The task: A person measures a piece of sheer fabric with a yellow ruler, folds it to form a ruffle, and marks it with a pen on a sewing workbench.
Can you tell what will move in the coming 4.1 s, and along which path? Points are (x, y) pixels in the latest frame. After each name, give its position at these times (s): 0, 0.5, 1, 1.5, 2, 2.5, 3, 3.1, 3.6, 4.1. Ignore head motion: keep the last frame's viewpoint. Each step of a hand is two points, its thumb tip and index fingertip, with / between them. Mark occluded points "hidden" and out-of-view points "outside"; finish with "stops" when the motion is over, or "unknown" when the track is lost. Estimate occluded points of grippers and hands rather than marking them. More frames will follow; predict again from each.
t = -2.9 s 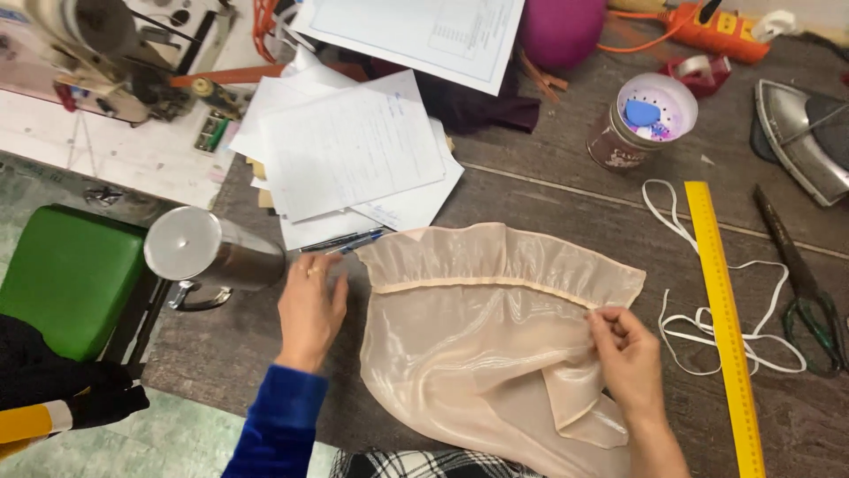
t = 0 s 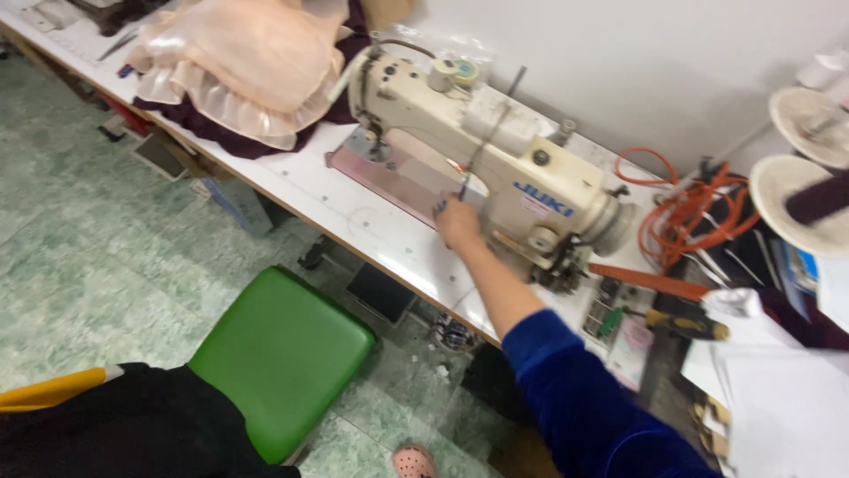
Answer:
dark blue pen: (463, 190) outside outside outside outside outside outside outside outside outside
right hand: (445, 217)/(451, 208) outside outside outside outside outside outside outside outside outside

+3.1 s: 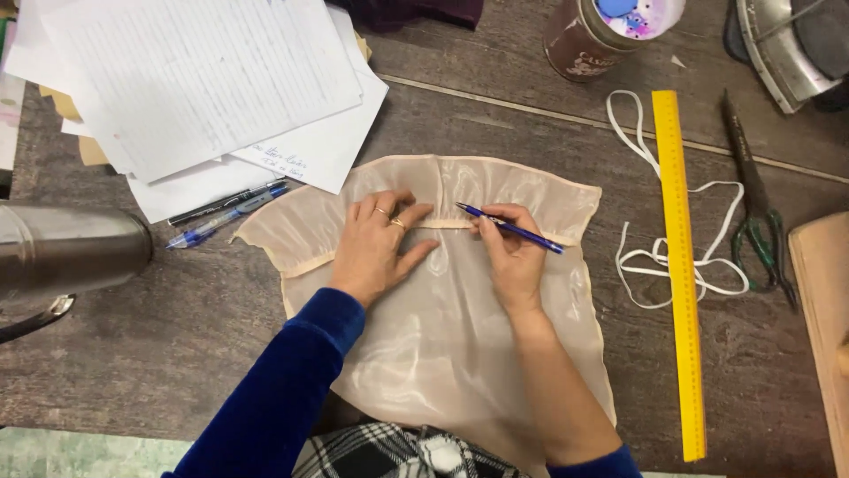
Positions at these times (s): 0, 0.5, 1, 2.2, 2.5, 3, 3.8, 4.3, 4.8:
sheer peach ruffled fabric: (448, 300) (442, 293) (443, 294) (444, 294) (436, 296) (454, 308) (428, 305) (447, 317) (439, 347)
dark blue pen: (512, 228) (492, 228) (489, 228) (488, 230) (493, 238) (575, 412) (710, 357) (720, 331) (650, 365)
yellow ruler: (679, 266) (679, 266) (679, 266) (679, 266) (679, 266) (679, 266) (679, 266) (689, 245) (560, 314)
left hand: (433, 244)/(429, 209) (425, 228)/(427, 212) (421, 224)/(433, 210) (422, 224)/(434, 208) (420, 228)/(436, 209) (433, 247)/(433, 200) (314, 301)/(295, 272) (382, 265)/(382, 238) (425, 242)/(438, 225)
right hand: (482, 216)/(484, 208) (465, 217)/(462, 216) (461, 217)/(457, 219) (460, 219)/(457, 221) (470, 230)/(464, 226) (556, 396)/(570, 370) (689, 344)/(692, 329) (701, 344)/(718, 309) (623, 370)/(632, 339)

